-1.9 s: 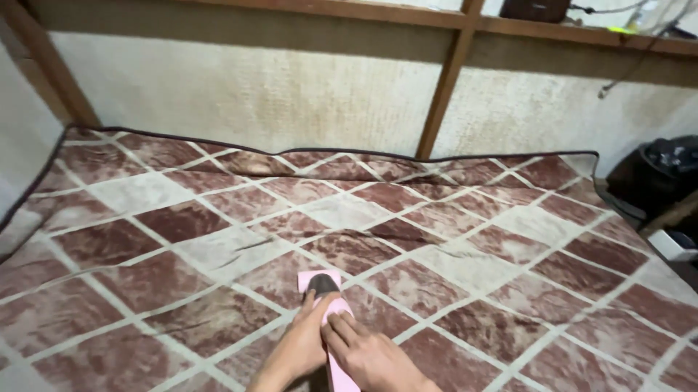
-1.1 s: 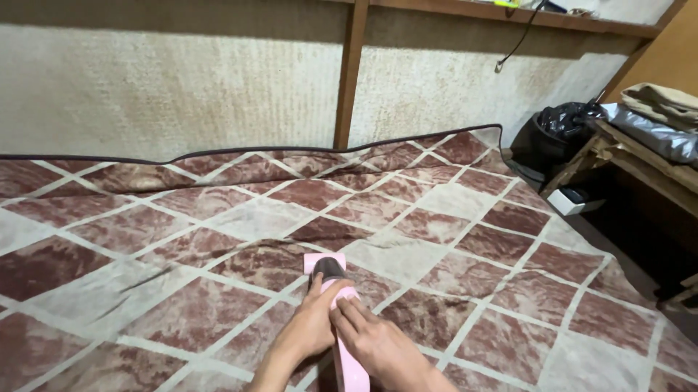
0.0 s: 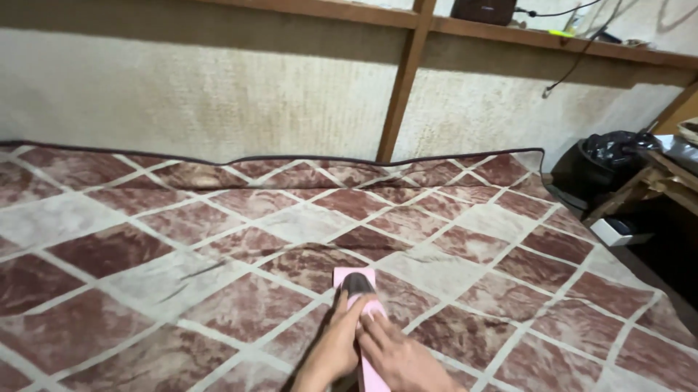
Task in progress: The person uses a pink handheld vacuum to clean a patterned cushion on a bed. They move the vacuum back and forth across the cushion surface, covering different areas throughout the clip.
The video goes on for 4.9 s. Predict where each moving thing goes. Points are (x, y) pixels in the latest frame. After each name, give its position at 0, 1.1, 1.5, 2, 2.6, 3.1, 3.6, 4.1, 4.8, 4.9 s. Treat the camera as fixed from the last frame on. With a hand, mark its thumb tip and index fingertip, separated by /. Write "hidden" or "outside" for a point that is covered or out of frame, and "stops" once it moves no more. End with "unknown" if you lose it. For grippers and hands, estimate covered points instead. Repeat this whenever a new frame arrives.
pink handheld vacuum: (366, 319) (249, 351) (242, 360) (230, 355) (231, 358) (286, 352) (321, 355) (360, 331) (374, 337) (372, 335)
left hand: (351, 342)/(373, 296) (241, 376)/(247, 315) (231, 381)/(238, 323) (214, 377)/(235, 317) (216, 374)/(238, 320) (287, 357)/(291, 314) (319, 365)/(326, 318) (359, 341)/(367, 300) (373, 361)/(388, 319) (367, 362)/(384, 319)
right hand: (378, 358)/(362, 328) outside/(252, 379) outside/(238, 377) (249, 391)/(218, 362) outside/(220, 362) outside/(278, 356) (330, 391)/(312, 358) (376, 385)/(357, 335) (391, 382)/(376, 349) (389, 376)/(372, 345)

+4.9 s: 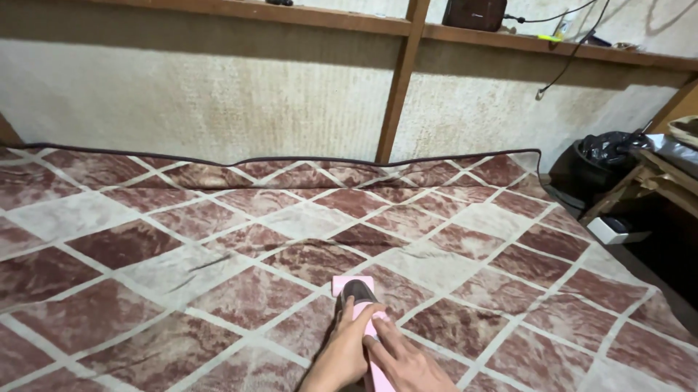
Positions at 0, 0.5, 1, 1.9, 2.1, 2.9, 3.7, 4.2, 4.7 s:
pink handheld vacuum: (370, 324) (356, 326) (338, 324) (304, 334) (304, 327) (326, 327) (347, 320) (336, 324) (292, 330)
left hand: (365, 350)/(381, 309) (345, 352)/(361, 306) (324, 353)/(341, 301) (298, 373)/(310, 312) (303, 352)/(309, 297) (318, 354)/(333, 304) (351, 346)/(358, 301) (328, 356)/(338, 299) (287, 367)/(296, 306)
right hand: (386, 364)/(370, 335) (374, 364)/(359, 341) (358, 364)/(342, 341) (325, 375)/(312, 357) (328, 373)/(312, 344) (332, 358)/(324, 336) (357, 354)/(345, 329) (354, 360)/(336, 336) (317, 367)/(294, 351)

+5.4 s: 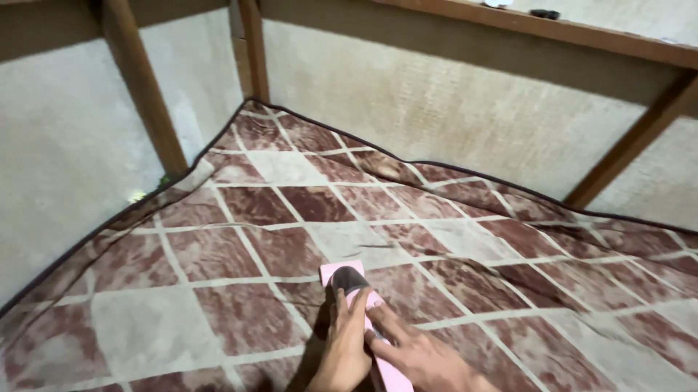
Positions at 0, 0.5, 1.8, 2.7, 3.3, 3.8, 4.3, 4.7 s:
pink handheld vacuum: (369, 317) (332, 295) (238, 276) (239, 287) (313, 302) (367, 314) (424, 330) (506, 354)
left hand: (363, 341)/(369, 286) (335, 330)/(335, 269) (236, 291)/(229, 255) (247, 307)/(232, 264) (314, 323)/(314, 273) (365, 332)/(372, 291) (414, 342)/(432, 304) (497, 373)/(516, 336)
right hand: (407, 367)/(375, 342) (364, 342)/(339, 319) (275, 302)/(249, 298) (276, 324)/(250, 312) (338, 337)/(315, 315) (374, 352)/(367, 325) (429, 367)/(422, 337) outside/(503, 363)

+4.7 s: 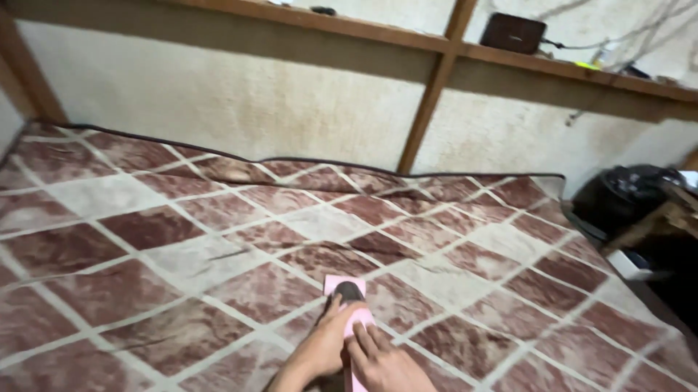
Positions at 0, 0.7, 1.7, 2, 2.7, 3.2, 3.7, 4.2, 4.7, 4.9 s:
pink handheld vacuum: (356, 324) (389, 330) (412, 328) (411, 324) (394, 326) (384, 321) (362, 305) (334, 323) (260, 325) (247, 335)
left hand: (353, 344)/(363, 304) (382, 341)/(398, 301) (400, 339)/(423, 303) (394, 332)/(417, 295) (384, 339)/(402, 298) (375, 330)/(389, 293) (348, 309)/(365, 273) (320, 352)/(332, 298) (250, 340)/(254, 291) (241, 374)/(244, 310)
right hand: (361, 362)/(352, 333) (403, 372)/(389, 337) (423, 370)/(411, 333) (423, 359)/(411, 325) (412, 370)/(394, 332) (401, 363)/(384, 328) (376, 341)/(361, 306) (354, 361)/(334, 344) (281, 358)/(256, 339) (265, 381)/(253, 372)

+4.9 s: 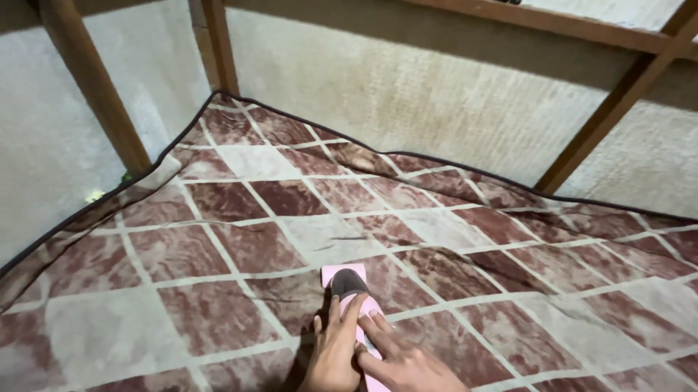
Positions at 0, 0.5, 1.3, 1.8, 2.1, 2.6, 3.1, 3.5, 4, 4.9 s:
pink handheld vacuum: (364, 319) (339, 325) (260, 323) (216, 337) (184, 341) (147, 339) (140, 348) (159, 323) (210, 322) (330, 314)
left hand: (352, 353)/(363, 294) (328, 347)/(341, 298) (255, 349)/(256, 294) (205, 351)/(209, 304) (177, 357)/(172, 309) (134, 355)/(138, 306) (125, 363)/(134, 311) (145, 345)/(159, 285) (202, 327)/(212, 283) (317, 322)/(331, 283)
right hand: (378, 369)/(368, 356) (366, 363)/(333, 346) (295, 362)/(260, 347) (246, 364)/(209, 341) (232, 368)/(186, 351) (188, 363)/(141, 335) (182, 374)/(121, 354) (189, 342)/(142, 320) (233, 349)/(201, 317) (345, 348)/(327, 313)

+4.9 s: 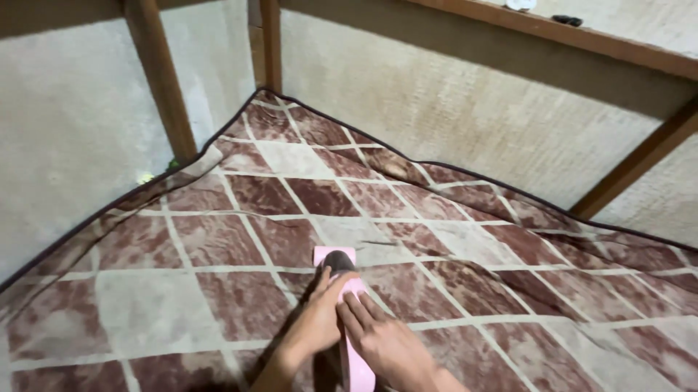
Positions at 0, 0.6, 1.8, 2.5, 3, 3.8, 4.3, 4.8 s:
pink handheld vacuum: (350, 304) (383, 311) (484, 343) (498, 355) (493, 365) (511, 377) (523, 383) (527, 382)
left hand: (337, 310)/(354, 274) (366, 317)/(389, 281) (465, 359)/(495, 324) (471, 360)/(507, 330) (476, 378)/(508, 345) (492, 388)/(525, 362) outside/(537, 369) outside/(542, 369)
right hand: (362, 338)/(348, 302) (400, 352)/(382, 309) (486, 383)/(480, 344) outside/(497, 356) outside/(492, 366) outside/(506, 380) outside/(516, 386) outside/(516, 388)

